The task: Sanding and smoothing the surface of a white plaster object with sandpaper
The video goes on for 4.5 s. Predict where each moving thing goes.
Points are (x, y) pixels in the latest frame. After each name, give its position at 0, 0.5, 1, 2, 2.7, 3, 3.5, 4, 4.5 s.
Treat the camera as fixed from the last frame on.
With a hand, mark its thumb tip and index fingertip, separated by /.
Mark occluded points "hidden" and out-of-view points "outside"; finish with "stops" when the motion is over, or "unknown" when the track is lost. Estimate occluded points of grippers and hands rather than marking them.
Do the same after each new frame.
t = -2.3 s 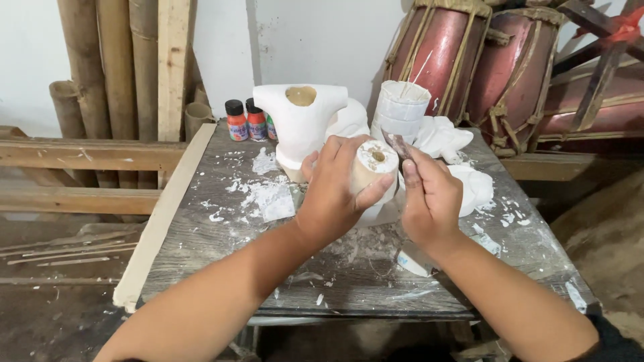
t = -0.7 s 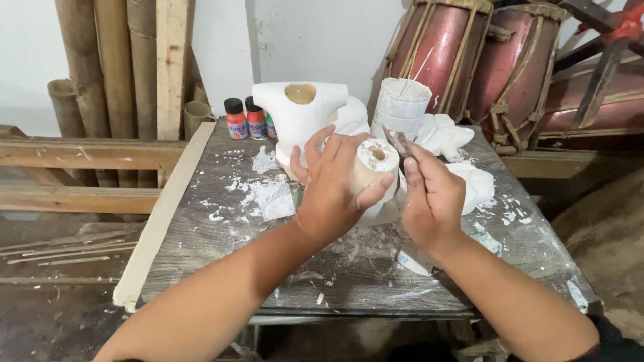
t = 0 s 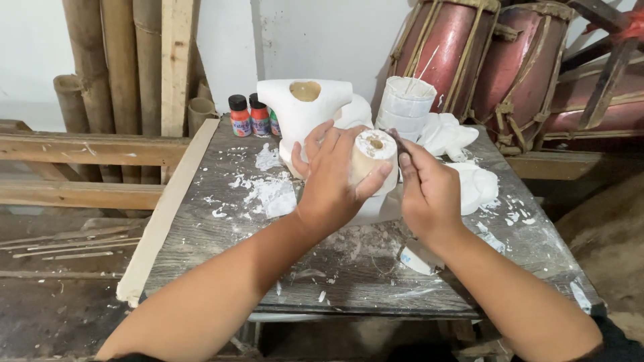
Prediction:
white-coated wooden puppet torso: (373, 169) (375, 169) (374, 168) (371, 185) (375, 179) stops
sandpaper sheet with blue-printed backing: (399, 141) (399, 142) (414, 141) (386, 161) (399, 151) (398, 151) (394, 146) (390, 150) (383, 163)
left hand: (391, 168)/(366, 130) (393, 168)/(367, 130) (390, 169)/(365, 132) (398, 192)/(377, 141) (395, 184)/(375, 143) (393, 183)/(374, 142) (392, 181)/(367, 140) (395, 183)/(372, 143) (387, 184)/(370, 140)
right hand: (406, 161)/(391, 145) (407, 162)/(394, 145) (427, 154)/(411, 133) (407, 185)/(384, 168) (406, 169)/(389, 153) (406, 172)/(389, 155) (405, 161)/(389, 149) (400, 168)/(389, 155) (392, 189)/(379, 174)

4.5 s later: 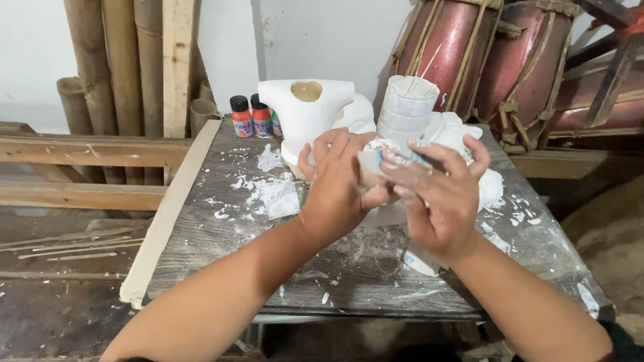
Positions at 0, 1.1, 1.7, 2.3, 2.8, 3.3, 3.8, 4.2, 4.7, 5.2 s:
sandpaper sheet with blue-printed backing: (388, 165) (400, 146) (407, 147) (401, 148) (393, 162) (402, 157) (392, 163) (393, 162) (407, 157) (400, 151)
left hand: (393, 186)/(375, 142) (399, 183)/(372, 144) (401, 186)/(374, 147) (400, 186)/(375, 147) (406, 193)/(389, 150) (405, 194)/(387, 151) (405, 195)/(390, 151) (407, 196)/(391, 153) (403, 193)/(380, 149) (401, 186)/(379, 148)
right hand: (398, 192)/(385, 176) (409, 163)/(400, 151) (417, 159)/(408, 147) (413, 164)/(407, 154) (414, 176)/(395, 162) (422, 172)/(414, 170) (412, 184)/(400, 185) (417, 181)/(404, 181) (422, 170)/(415, 172) (420, 164)/(408, 163)

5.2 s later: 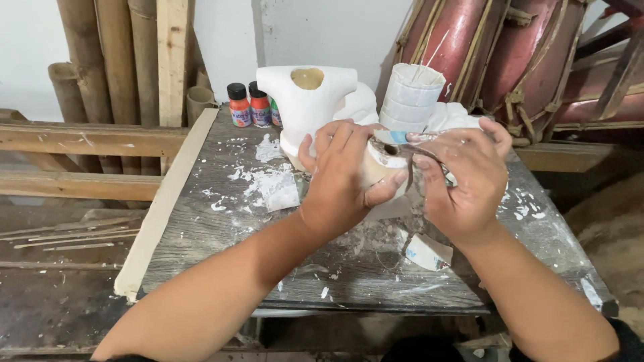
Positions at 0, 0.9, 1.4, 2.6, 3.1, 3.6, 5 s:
white-coated wooden puppet torso: (382, 174) (384, 174) (380, 176) (384, 178) (381, 180) (382, 174) (386, 193)
sandpaper sheet with blue-printed backing: (406, 140) (402, 137) (392, 151) (399, 141) (388, 155) (400, 135) (380, 171)
left hand: (405, 177)/(383, 137) (406, 178)/(383, 138) (408, 183)/(389, 137) (410, 182)/(374, 156) (408, 189)/(389, 138) (404, 177)/(378, 139) (409, 194)/(387, 136)
right hand: (427, 154)/(413, 153) (427, 153)/(414, 152) (416, 165)/(401, 159) (426, 157)/(412, 155) (417, 171)/(397, 165) (422, 151)/(411, 147) (410, 184)/(387, 180)

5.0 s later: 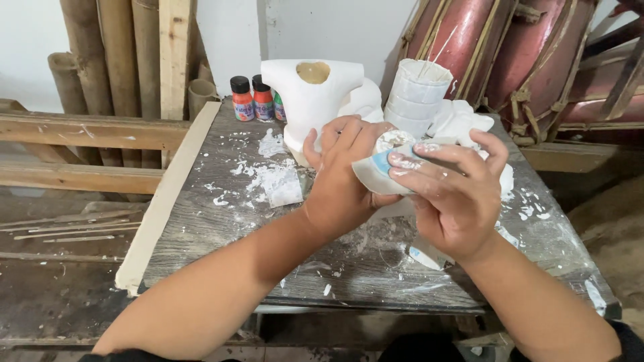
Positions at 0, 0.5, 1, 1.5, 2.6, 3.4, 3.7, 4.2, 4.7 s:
white-coated wooden puppet torso: (392, 191) (386, 171) (390, 171) (391, 171) (390, 206) (390, 191) (391, 191) (396, 185) (395, 185)
sandpaper sheet with blue-printed backing: (387, 169) (401, 143) (429, 126) (427, 129) (402, 160) (413, 133) (414, 135) (424, 118) (420, 125)
left hand: (415, 192)/(394, 133) (412, 176)/(391, 132) (411, 177)/(388, 133) (418, 179)/(371, 129) (412, 188)/(396, 131) (409, 191)/(402, 130) (404, 191)/(402, 129) (417, 188)/(398, 135) (419, 188)/(401, 122)
right hand: (417, 183)/(394, 179) (426, 159)/(410, 153) (433, 135)/(434, 130) (435, 139)/(444, 170) (411, 197)/(389, 189) (416, 168)/(397, 174) (415, 168)/(396, 178) (426, 143)/(415, 148) (423, 145)/(413, 154)

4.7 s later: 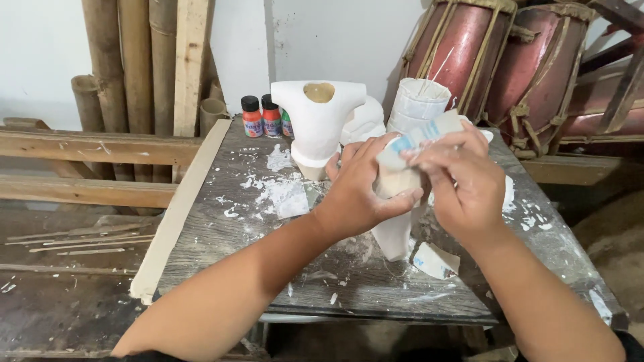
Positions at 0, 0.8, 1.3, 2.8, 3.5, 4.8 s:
sandpaper sheet with blue-printed backing: (419, 140) (412, 146) (415, 139) (413, 151) (409, 152) (422, 136)
right hand: (422, 158)/(413, 166) (410, 170)/(403, 176) (419, 163)/(408, 170) (417, 179)/(408, 186) (414, 172)/(404, 179) (431, 153)/(419, 158)

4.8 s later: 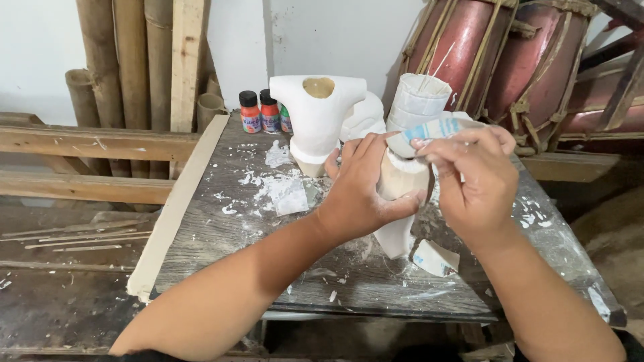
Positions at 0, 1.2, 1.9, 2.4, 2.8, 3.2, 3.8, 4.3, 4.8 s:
sandpaper sheet with blue-printed backing: (425, 133) (425, 135) (417, 146) (426, 135) (413, 151) (421, 144) (422, 142) (423, 141) (415, 158)
left hand: (422, 197)/(402, 140) (422, 197)/(401, 139) (419, 203)/(401, 142) (419, 200)/(401, 136) (417, 205)/(401, 142) (419, 204)/(399, 141) (419, 204)/(402, 142) (419, 200)/(399, 145) (409, 211)/(400, 149)
right hand: (433, 150)/(421, 155) (430, 155)/(422, 156) (425, 176)/(408, 180) (439, 150)/(421, 162) (429, 177)/(415, 178) (425, 170)/(413, 173) (424, 171)/(412, 171) (428, 165)/(420, 167) (421, 191)/(413, 195)

